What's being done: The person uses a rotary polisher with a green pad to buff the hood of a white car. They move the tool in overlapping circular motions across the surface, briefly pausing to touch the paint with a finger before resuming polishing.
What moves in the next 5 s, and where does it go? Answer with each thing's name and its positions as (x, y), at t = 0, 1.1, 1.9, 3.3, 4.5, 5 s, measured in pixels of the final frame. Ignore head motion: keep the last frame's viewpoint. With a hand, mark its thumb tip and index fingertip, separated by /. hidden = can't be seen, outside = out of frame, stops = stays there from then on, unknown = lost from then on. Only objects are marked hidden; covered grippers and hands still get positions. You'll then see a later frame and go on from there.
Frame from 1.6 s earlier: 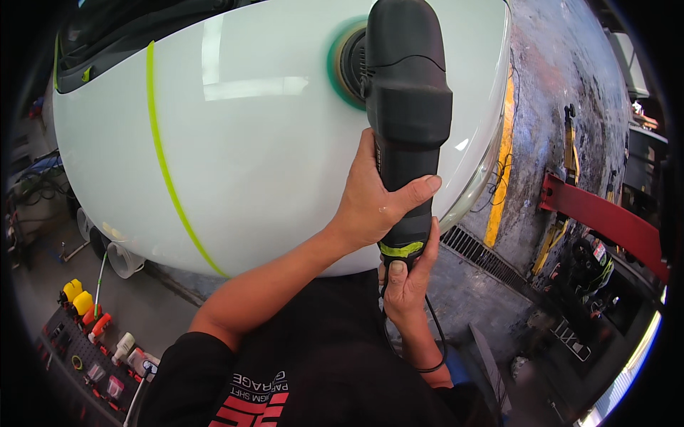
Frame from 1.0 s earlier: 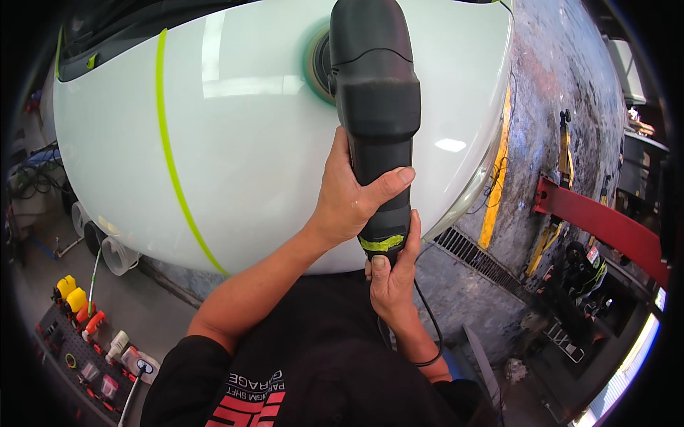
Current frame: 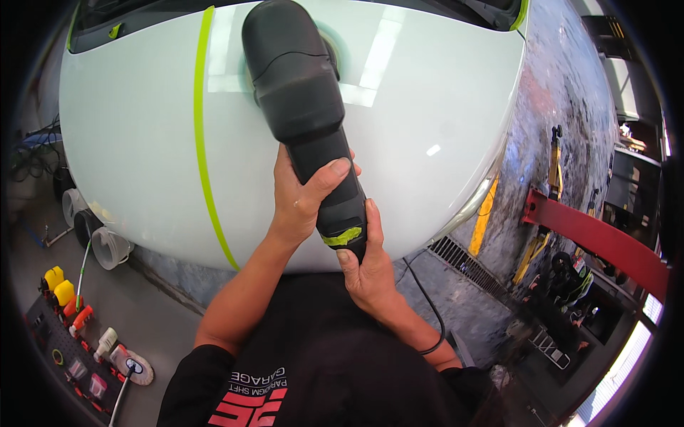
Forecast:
black rotary polisher with green pad: (307, 124) (352, 159) (342, 159) (223, 148) (196, 157) (214, 158)
left hand: (341, 160)/(339, 141) (391, 200)/(383, 176) (368, 204)/(358, 173) (258, 195)/(251, 151) (213, 191)/(219, 152) (239, 200)/(247, 168)
right hand: (335, 250)/(372, 198) (369, 273)/(400, 229) (345, 273)/(379, 234) (388, 81)/(396, 85) (396, 80)/(403, 90) (312, 236)/(314, 179)

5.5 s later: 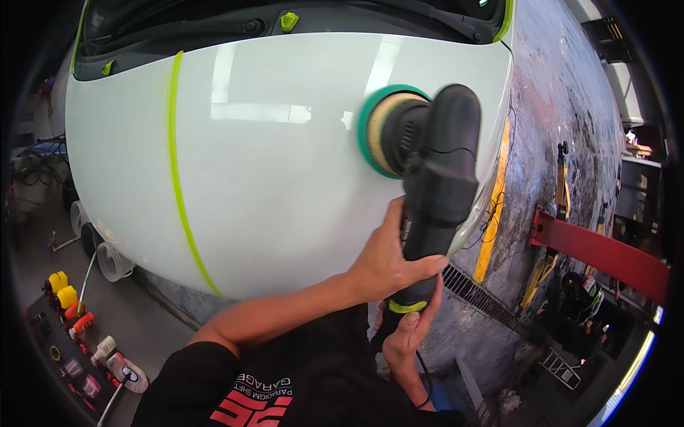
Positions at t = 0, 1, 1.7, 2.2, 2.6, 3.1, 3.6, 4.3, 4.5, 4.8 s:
black rotary polisher with green pad: (436, 197) (261, 199) (402, 157) (213, 195) (365, 182) (490, 173) (496, 180) (257, 186) (289, 187) (444, 184)
left hand: (443, 259)/(418, 197) (253, 171)/(260, 147) (441, 131)/(434, 125) (195, 144)/(203, 135) (382, 155)/(376, 116) (348, 101)/(328, 35) (344, 98)/(313, 32) (281, 212)/(293, 186) (325, 218)/(324, 191) (464, 219)/(433, 181)
right hand: (412, 313)/(433, 273) (312, 305)/(328, 249) (411, 277)/(434, 233) (262, 298)/(277, 239) (367, 294)/(401, 246) (468, 275)/(479, 245) (473, 277)/(484, 249) (306, 307)/(329, 250) (326, 307)/(357, 253) (426, 297)/(446, 259)

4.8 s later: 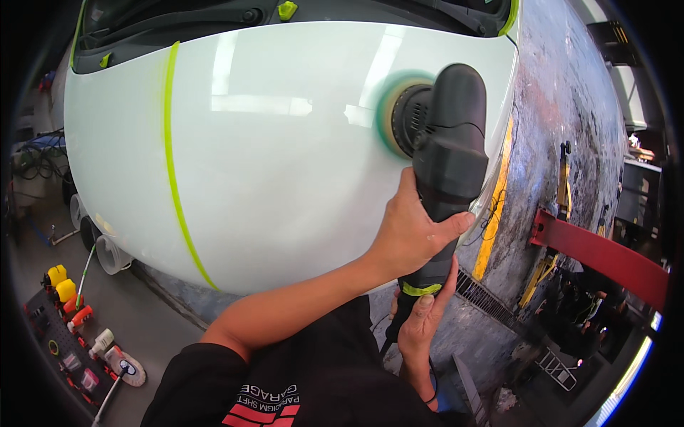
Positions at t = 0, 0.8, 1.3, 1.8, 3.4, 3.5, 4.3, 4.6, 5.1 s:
black rotary polisher with green pad: (446, 179) (455, 194) (445, 143) (441, 131) (185, 202) (185, 204) (427, 224) (413, 224) (269, 231)
left hand: (467, 216)/(435, 176) (475, 230)/(442, 189) (475, 177)/(435, 146) (465, 166)/(426, 126) (204, 220)/(220, 202) (204, 224)/(220, 205) (451, 260)/(432, 228) (434, 263)/(413, 222) (284, 268)/(279, 237)
right hand: (425, 296)/(446, 257) (429, 305)/(451, 268) (437, 268)/(462, 227) (433, 252)/(462, 213) (243, 294)/(259, 249) (244, 297)/(260, 253) (410, 313)/(431, 279) (398, 316)/(421, 281) (280, 319)/(312, 286)

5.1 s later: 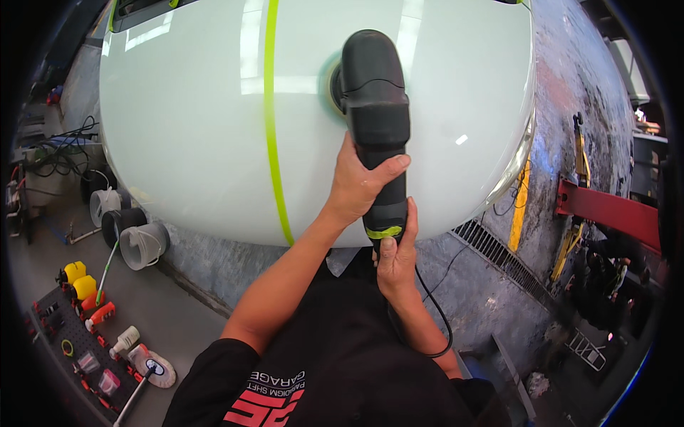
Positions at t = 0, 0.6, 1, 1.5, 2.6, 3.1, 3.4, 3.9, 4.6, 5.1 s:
black rotary polisher with green pad: (378, 132) (297, 152) (426, 155) (501, 164) (347, 174) (304, 200) (395, 194) (479, 186) (475, 170) (444, 173)
left hand: (404, 157)/(389, 138) (324, 174)/(329, 164) (450, 179)/(438, 169) (521, 189)/(499, 160) (368, 203)/(362, 186) (326, 217)/(329, 200) (420, 221)/(413, 208) (495, 212)/(483, 188) (491, 195)/(474, 169) (462, 198)/(448, 182)
right hand: (385, 235)/(411, 201) (326, 253)/(355, 209) (428, 250)/(451, 213) (497, 242)/(501, 216) (350, 263)/(377, 231) (332, 278)/(355, 242) (399, 276)/(423, 243) (469, 260)/(478, 235) (461, 244)/(472, 219) (433, 252)/(449, 223)

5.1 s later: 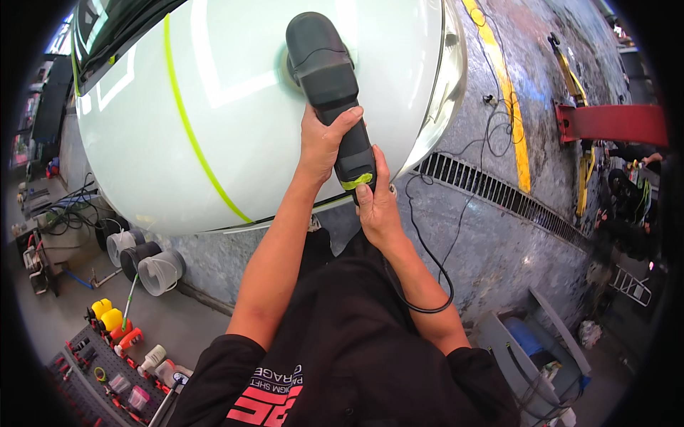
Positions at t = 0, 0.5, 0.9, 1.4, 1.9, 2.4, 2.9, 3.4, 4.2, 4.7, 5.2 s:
black rotary polisher with green pad: (331, 94) (327, 100) (362, 73) outside (378, 77) (403, 103) (329, 139) (227, 178) (380, 167) (299, 218) (330, 219)
left hand: (357, 109)/(346, 102) (358, 111)/(354, 109) (400, 81)/(391, 84) outside/(422, 1) (412, 86)/(399, 84) (428, 118)/(411, 103) (347, 163)/(332, 138) (249, 191)/(254, 179) (398, 177)/(347, 159) (297, 216)/(250, 216) (330, 219)/(282, 228)
right hand: (357, 182)/(375, 148) (369, 186)/(381, 149) (413, 159)/(419, 124) (457, 56)/(457, 37) (429, 154)/(432, 114) (404, 192)/(434, 151) (331, 224)/(365, 187) (280, 245)/(291, 196) (405, 232)/(413, 193) (357, 251)/(354, 207) (392, 236)/(381, 195)

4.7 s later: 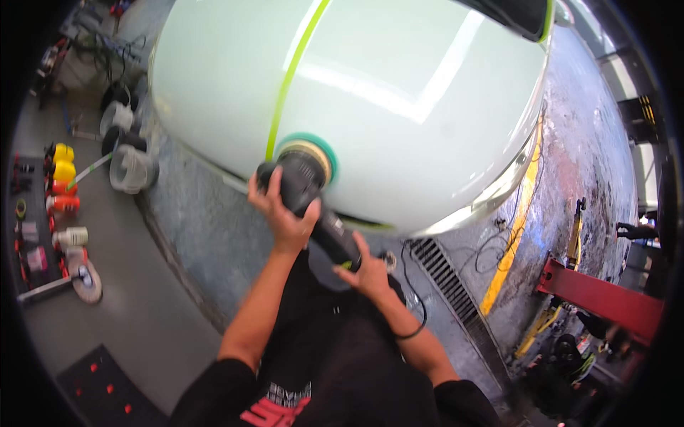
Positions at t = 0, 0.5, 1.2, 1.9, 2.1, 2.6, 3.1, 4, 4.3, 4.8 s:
black rotary polisher with green pad: (310, 205) (336, 225) (378, 237) (296, 230) (341, 237) (420, 233) (329, 207) (436, 203) (422, 186) (325, 150)
left hand: (315, 201)/(274, 170) (340, 224)/(293, 201) (389, 243)/(364, 221) (290, 229)/(264, 208) (345, 240)/(316, 217) (439, 238)/(434, 219) (332, 201)/(318, 179) (461, 200)/(459, 191) (446, 180)/(443, 174) (334, 130)/(335, 120)
right hand: (335, 270)/(358, 230) (374, 276)/(386, 234) (409, 281)/(422, 242) (349, 272)/(353, 232) (385, 280)/(392, 240) (433, 288)/(450, 249) (365, 268)/(381, 223) (431, 276)/(448, 245) (416, 264)/(435, 234) (328, 237)/(363, 200)

